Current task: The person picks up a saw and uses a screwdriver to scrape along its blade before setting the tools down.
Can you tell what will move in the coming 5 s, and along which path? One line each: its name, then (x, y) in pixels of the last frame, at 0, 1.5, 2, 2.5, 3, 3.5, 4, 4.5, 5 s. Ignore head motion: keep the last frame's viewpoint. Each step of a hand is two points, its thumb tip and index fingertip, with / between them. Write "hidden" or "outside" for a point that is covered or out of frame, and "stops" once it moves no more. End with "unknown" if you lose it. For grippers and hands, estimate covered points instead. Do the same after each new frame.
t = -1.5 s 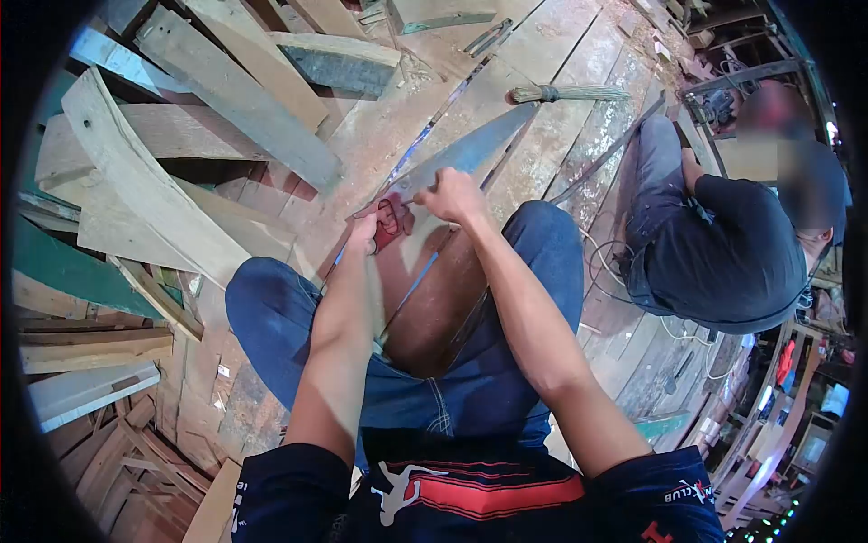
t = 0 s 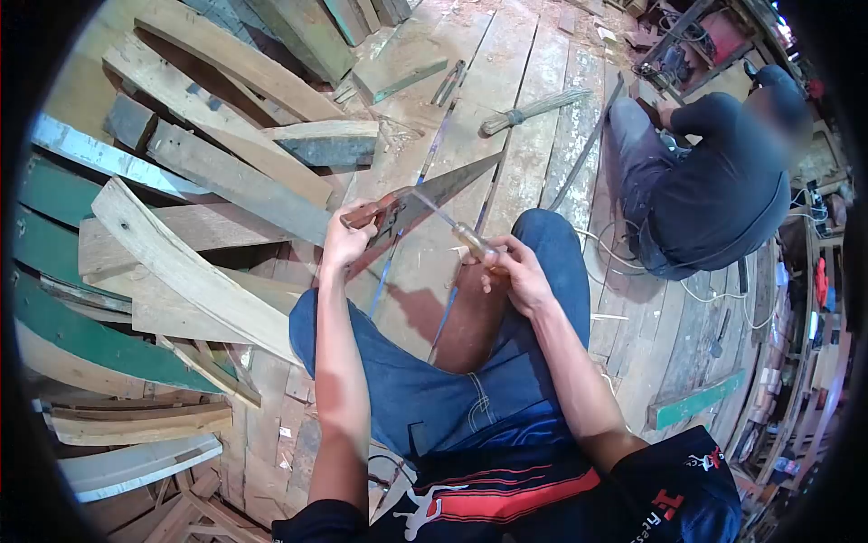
handsaw with reddish wooden handle: (414, 204) (407, 211) (416, 210) (416, 185) (408, 115) (410, 130) (420, 150) (420, 169) (399, 189)
screwdriver with amber handle: (456, 227) (427, 249) (438, 254) (450, 248) (453, 248) (474, 208) (464, 218) (463, 219) (457, 224)
left hand: (371, 229)/(378, 209) (368, 232)/(370, 216) (369, 232)/(372, 213) (350, 229)/(350, 209) (352, 199)/(346, 181) (352, 220)/(346, 192) (356, 225)/(354, 198) (362, 226)/(361, 199) (361, 228)/(360, 208)
right hand: (488, 253)/(486, 248) (447, 266)/(456, 262) (456, 255)/(451, 265) (473, 253)/(468, 271) (463, 262)/(464, 266) (482, 232)/(484, 245) (474, 238)/(475, 253) (474, 240)/(473, 254) (469, 248)/(469, 260)

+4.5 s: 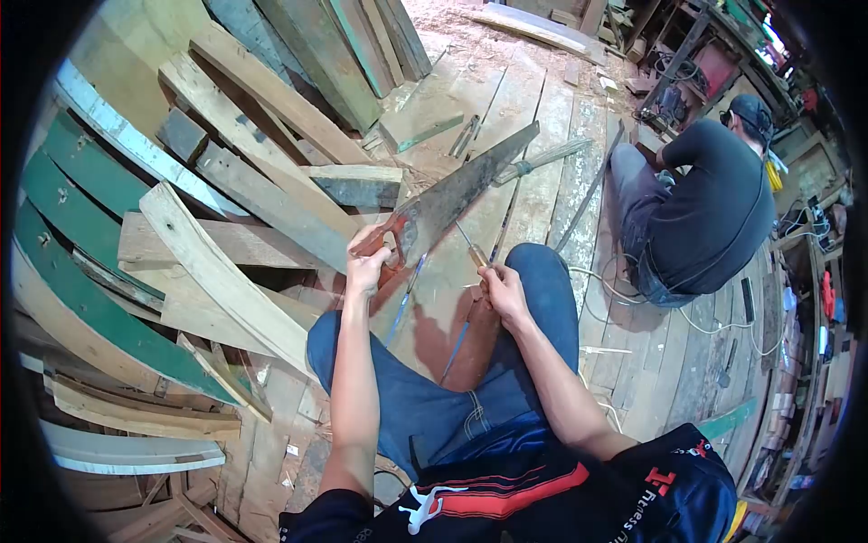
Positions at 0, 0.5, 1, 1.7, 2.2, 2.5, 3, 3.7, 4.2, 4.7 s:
handsaw with reddish wooden handle: (438, 206) (421, 222) (427, 233) stops
screwdriver with amber handle: (473, 250) (468, 255) (482, 249) (479, 248) (462, 259) (453, 264) (455, 262) (456, 262) (454, 261) (446, 259)
left hand: (388, 252)/(388, 229) (387, 252)/(387, 236) (392, 261)/(394, 245) (389, 262)/(392, 245) (389, 263)/(392, 248) (390, 265)/(394, 249) (389, 273)/(401, 250) (393, 271)/(404, 249) (392, 271)/(396, 260) (388, 269)/(391, 261)
right hand: (482, 268)/(481, 280) (478, 275)/(478, 287) (489, 267)/(483, 276) (488, 264)/(485, 276) (479, 277)/(483, 279) (470, 278)/(475, 277) (474, 279)/(479, 267) (476, 279)/(480, 268) (474, 274)/(477, 268) (464, 279)/(472, 271)

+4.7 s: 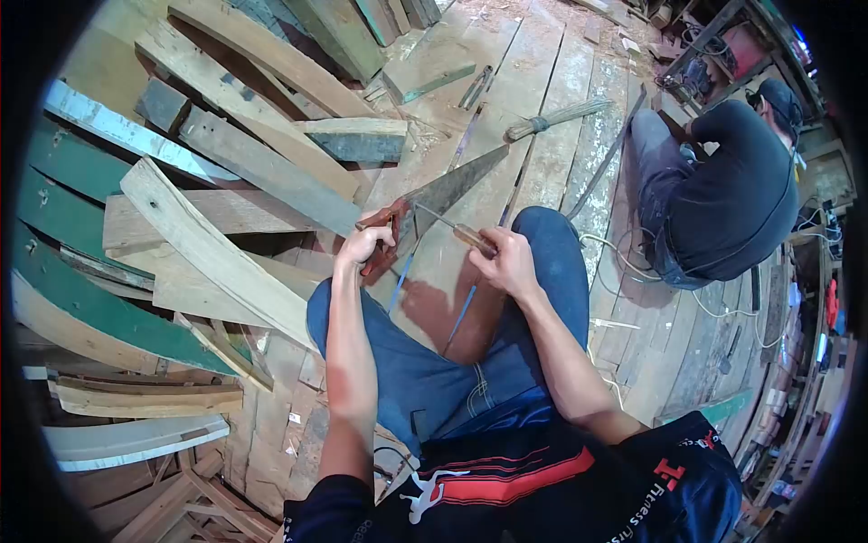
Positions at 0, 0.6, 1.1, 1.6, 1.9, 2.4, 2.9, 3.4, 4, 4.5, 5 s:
screwdriver with amber handle: (456, 228) (456, 217) (459, 221) (478, 217) (457, 220) (459, 219) (457, 218) (466, 213) (453, 217) stops
left hand: (390, 236)/(393, 227) (388, 236)/(391, 226) (388, 238)/(402, 219) (380, 227)/(394, 211) (382, 226)/(395, 210) (379, 229)/(394, 209) (377, 229)/(394, 209) (377, 228)/(390, 214) (378, 227)/(388, 215) (378, 226)/(385, 218) (378, 228)/(382, 224)
right hand: (475, 252)/(484, 242) (479, 230)/(486, 226) (471, 239)/(479, 230) (491, 235)/(500, 232) (475, 237)/(485, 232) (475, 234)/(484, 230) (470, 233)/(478, 227) (481, 229)/(489, 226) (468, 231)/(476, 225) (467, 233)/(474, 224) (461, 230)/(471, 228)

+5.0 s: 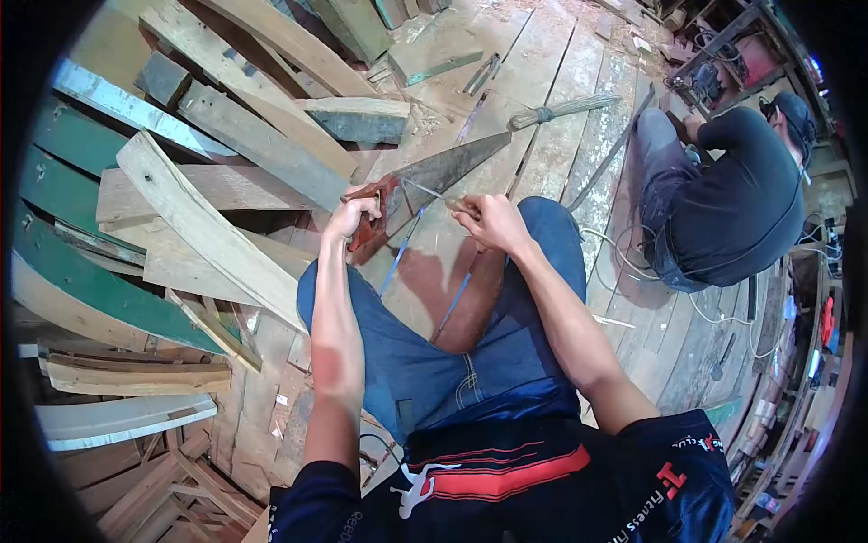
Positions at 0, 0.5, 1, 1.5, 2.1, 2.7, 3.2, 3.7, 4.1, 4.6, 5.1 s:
handsaw with reddish wooden handle: (425, 182) (425, 181) (425, 185) (424, 185) (429, 186) (426, 186) (443, 176) (445, 185) (427, 191) (430, 192) (427, 200)
screwdriver with amber handle: (448, 201) (448, 199) (450, 197) (462, 193) (453, 198) (469, 205) (498, 177) (495, 174) (503, 179) (503, 172) (498, 172)
left hand: (373, 208)/(377, 204) (370, 204)/(373, 200) (368, 205)/(380, 192) (370, 202)/(376, 198) (376, 200)/(380, 198) (373, 201)/(373, 206) (367, 202)/(383, 175) (371, 212)/(393, 183) stops
right hand: (458, 214)/(469, 212) (461, 213)/(469, 208) (462, 212)/(468, 203) (474, 210)/(480, 204) (468, 214)/(475, 208) (468, 215)/(477, 210) (500, 193)/(507, 191) stops

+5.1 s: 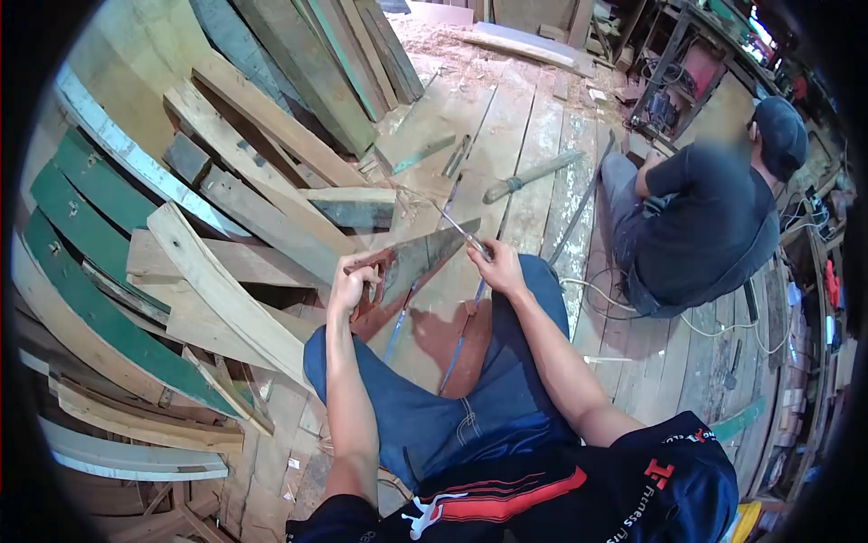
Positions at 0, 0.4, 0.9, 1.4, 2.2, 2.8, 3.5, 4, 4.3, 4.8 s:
handsaw with reddish wooden handle: (411, 265) (400, 233) (400, 228) (405, 196) (429, 137) hidden hidden (449, 141) (447, 143) (467, 136)
screwdriver with amber handle: (467, 236) (467, 233) (469, 239) (529, 225) (536, 256) (546, 246) (544, 243) (541, 238) (545, 228) (547, 227)
left hand: (373, 278)/(386, 253) (351, 275)/(363, 241) (357, 271)/(364, 237) (343, 250)/(348, 215) (397, 133)/(374, 122) unknown
right hand: (469, 250)/(480, 252) (470, 246)/(480, 251) (473, 259)/(483, 253) (533, 239)/(538, 239) (539, 256)/(542, 269) (547, 248)/(548, 262) (544, 244)/(547, 256) (544, 249)/(548, 245) (549, 236)/(555, 234) (550, 228)/(556, 233)

